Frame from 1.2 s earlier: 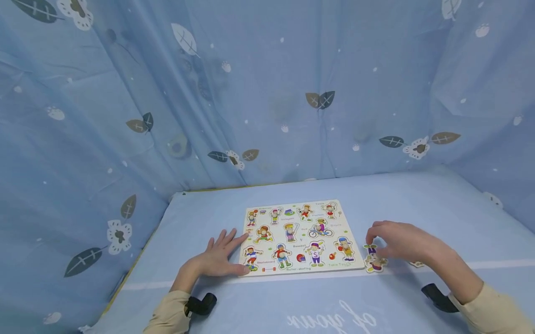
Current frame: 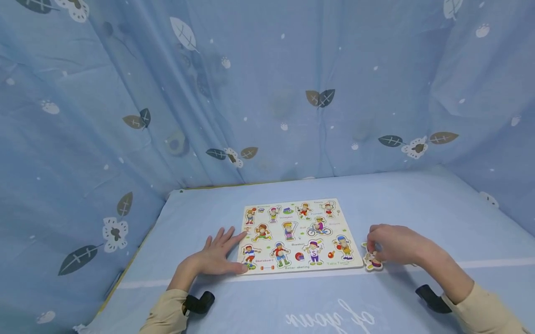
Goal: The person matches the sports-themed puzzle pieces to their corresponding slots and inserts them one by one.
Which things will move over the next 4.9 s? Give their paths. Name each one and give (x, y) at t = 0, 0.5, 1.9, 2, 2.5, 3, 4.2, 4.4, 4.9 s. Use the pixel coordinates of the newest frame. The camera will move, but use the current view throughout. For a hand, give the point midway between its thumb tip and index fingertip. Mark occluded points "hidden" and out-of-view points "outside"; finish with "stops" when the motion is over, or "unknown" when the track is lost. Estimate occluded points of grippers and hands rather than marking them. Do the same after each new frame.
baseball player puzzle piece: (371, 257) (371, 246) (334, 247) (331, 248) (317, 251) stops
right hand: (372, 260) (371, 250) (329, 246) (324, 246) (312, 251) (309, 252) (315, 254) (315, 254) (323, 257)

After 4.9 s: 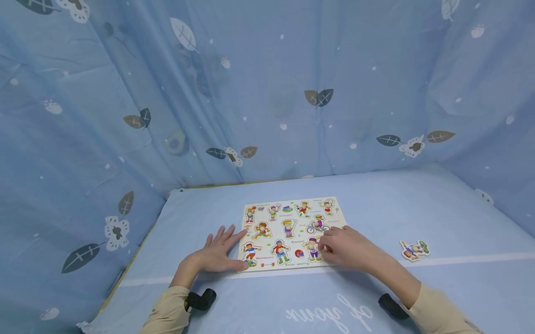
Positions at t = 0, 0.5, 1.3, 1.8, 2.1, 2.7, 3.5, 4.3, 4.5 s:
skateboarder puzzle piece: (415, 250) (415, 250) (415, 250) (415, 250) (415, 250) (412, 250) (408, 249) (397, 243) (393, 240)
right hand: (322, 254) (332, 252) (367, 242) (394, 239) (407, 241) (411, 249) (408, 248) (393, 241) (388, 240)

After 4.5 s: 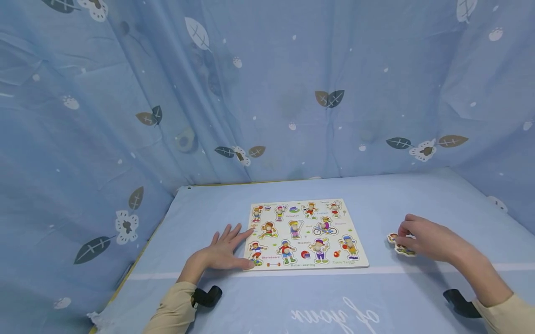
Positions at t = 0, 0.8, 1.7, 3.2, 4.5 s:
skateboarder puzzle piece: (402, 244) (379, 237) (327, 236) (259, 252) (257, 255)
right hand: (396, 245) (372, 237) (323, 235) (262, 251) (251, 249)

